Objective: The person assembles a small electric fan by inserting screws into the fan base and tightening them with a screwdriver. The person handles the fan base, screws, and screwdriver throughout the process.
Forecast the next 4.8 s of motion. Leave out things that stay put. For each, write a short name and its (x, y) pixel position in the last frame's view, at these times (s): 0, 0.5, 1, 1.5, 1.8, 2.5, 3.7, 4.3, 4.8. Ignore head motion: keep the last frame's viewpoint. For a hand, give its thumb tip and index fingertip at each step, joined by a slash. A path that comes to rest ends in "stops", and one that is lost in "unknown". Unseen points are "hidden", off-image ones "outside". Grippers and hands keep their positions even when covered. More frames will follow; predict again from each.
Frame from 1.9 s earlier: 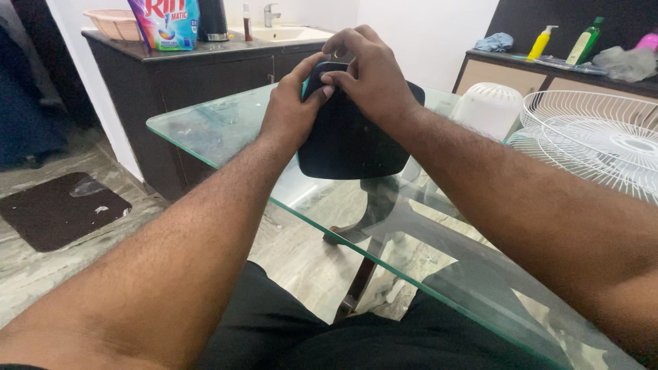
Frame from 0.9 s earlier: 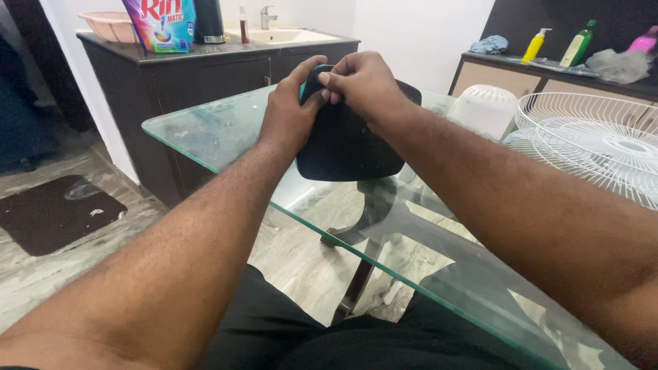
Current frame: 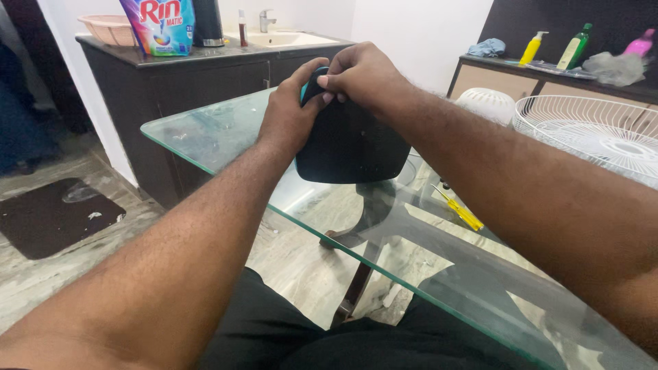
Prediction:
yellow screwdriver: (462, 212) (462, 212) (462, 212) (462, 212) (462, 212) (462, 212) (461, 216) (426, 164) (376, 110)
right hand: (319, 82)/(326, 85) (320, 78)/(323, 84) (324, 78)/(330, 79) (327, 77)/(327, 68) (320, 79)/(330, 86) (320, 82)/(331, 86) (442, 212)/(461, 205) (432, 171)/(435, 169) (377, 119)/(378, 106)

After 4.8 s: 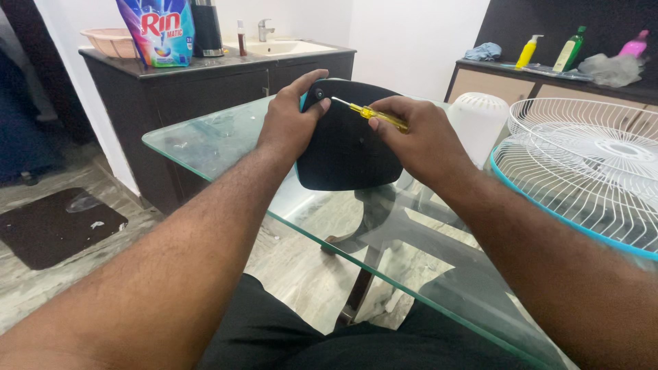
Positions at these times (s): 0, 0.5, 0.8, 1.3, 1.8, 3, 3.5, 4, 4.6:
yellow screwdriver: (370, 114) (363, 111) (359, 108) (358, 107) (361, 104) (358, 94) (359, 98) (357, 97) (348, 106)
right hand: (372, 123)/(373, 111) (360, 115)/(358, 105) (358, 113)/(357, 105) (358, 113)/(357, 104) (358, 111)/(357, 103) (355, 101)/(357, 92) (360, 111)/(369, 96) (355, 99)/(368, 99) (354, 107)/(353, 126)

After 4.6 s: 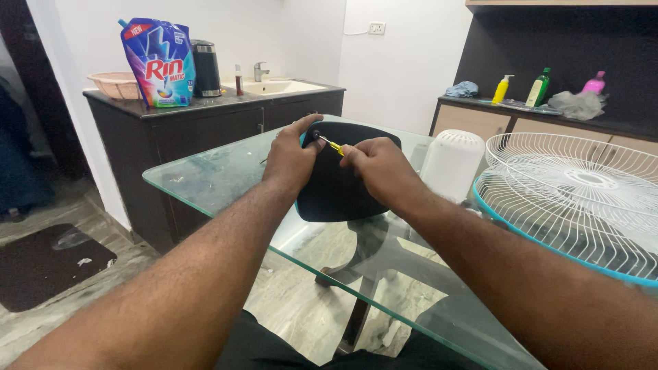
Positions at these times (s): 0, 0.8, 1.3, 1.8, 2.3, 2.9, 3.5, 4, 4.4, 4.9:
left hand: (323, 141)/(319, 117) (324, 141)/(319, 118) (327, 139)/(322, 117) (325, 140)/(322, 119) (326, 142)/(323, 119) (327, 143)/(323, 119) (328, 147)/(322, 120) stops
right hand: (345, 149)/(345, 164) (347, 146)/(348, 163) (348, 149)/(355, 154) (349, 144)/(342, 159) (344, 146)/(342, 160) (342, 153)/(344, 155) (344, 150)/(342, 150) (348, 148)/(333, 156) (337, 152)/(339, 151) (341, 154)/(342, 156)

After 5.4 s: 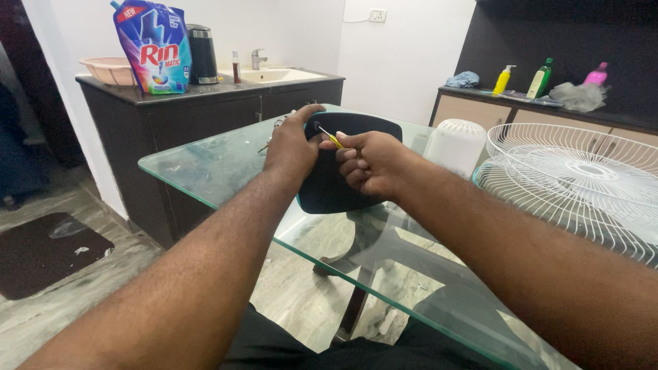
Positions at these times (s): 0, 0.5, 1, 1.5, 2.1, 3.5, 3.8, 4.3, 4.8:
left hand: (324, 138)/(320, 109) (327, 138)/(319, 109) (325, 137)/(318, 110) (326, 137)/(319, 109) (327, 136)/(313, 109) (326, 137)/(312, 113) stops
right hand: (342, 134)/(328, 146) (341, 136)/(344, 141) (339, 130)/(336, 147) (338, 141)/(339, 138) (336, 137)/(337, 137) (335, 131)/(339, 134) (337, 131)/(336, 140) (336, 136)/(340, 138) (331, 136)/(332, 139)

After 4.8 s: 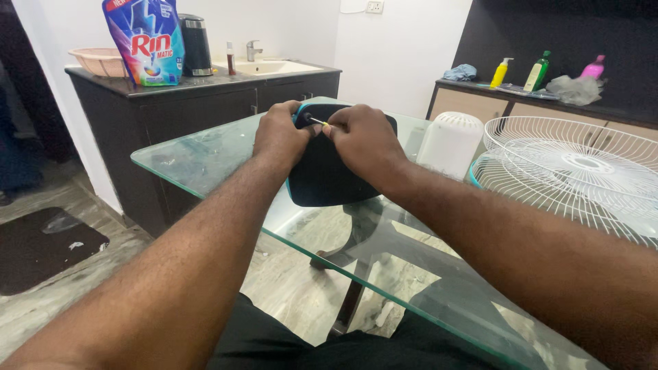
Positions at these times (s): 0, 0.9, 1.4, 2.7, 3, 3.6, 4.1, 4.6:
black fan base with teal rim: (338, 155) (340, 152) (342, 152) (317, 155) (303, 156) (298, 157) stops
yellow screwdriver: (327, 124) (346, 142) (424, 188) hidden hidden (487, 228) stops
screw with black rubber foot: (307, 117) (307, 113) (253, 117) stops
left hand: (319, 128)/(304, 107) (317, 127)/(302, 114) (308, 161)/(293, 144) (274, 148)/(269, 111) (256, 138)/(247, 108) (348, 137)/(359, 101) (343, 150)/(352, 118) (344, 143)/(350, 118)
right hand: (327, 128)/(328, 131) (340, 127)/(331, 143) (427, 192)/(424, 192) (415, 204)/(420, 193) (413, 202)/(417, 195) (410, 197)/(407, 193) (408, 194)/(407, 188) (417, 194)/(415, 189)

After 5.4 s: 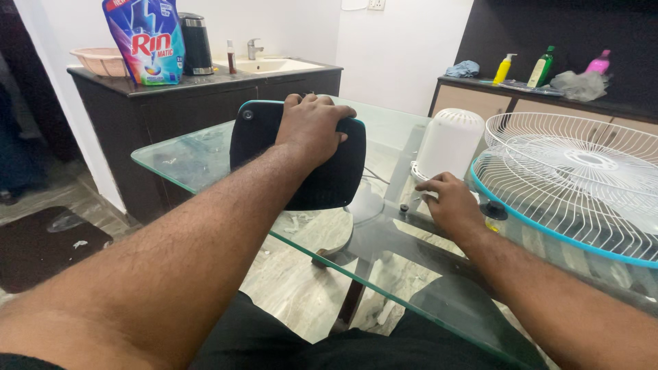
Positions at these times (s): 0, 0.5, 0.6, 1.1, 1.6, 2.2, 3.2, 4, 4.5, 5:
small black rubber foot: (404, 208) (404, 208) (404, 208) (404, 208) (404, 208) (404, 208) (390, 198) (368, 201) stops
left hand: (345, 140)/(351, 115) (345, 139)/(351, 115) (346, 139)/(352, 115) (345, 139)/(351, 114) (345, 140)/(351, 114) (346, 145)/(354, 113) (358, 174)/(373, 153) (367, 205)/(371, 196) (360, 199)/(359, 196) (363, 200)/(361, 198)
right hand: (422, 197)/(416, 190) (419, 204)/(419, 201) (420, 204)/(421, 202) (421, 205)/(422, 202) (423, 208)/(429, 204) (423, 200)/(430, 198) (392, 201)/(388, 196) (373, 201)/(368, 199) (376, 198)/(375, 197) (372, 204)/(373, 201)

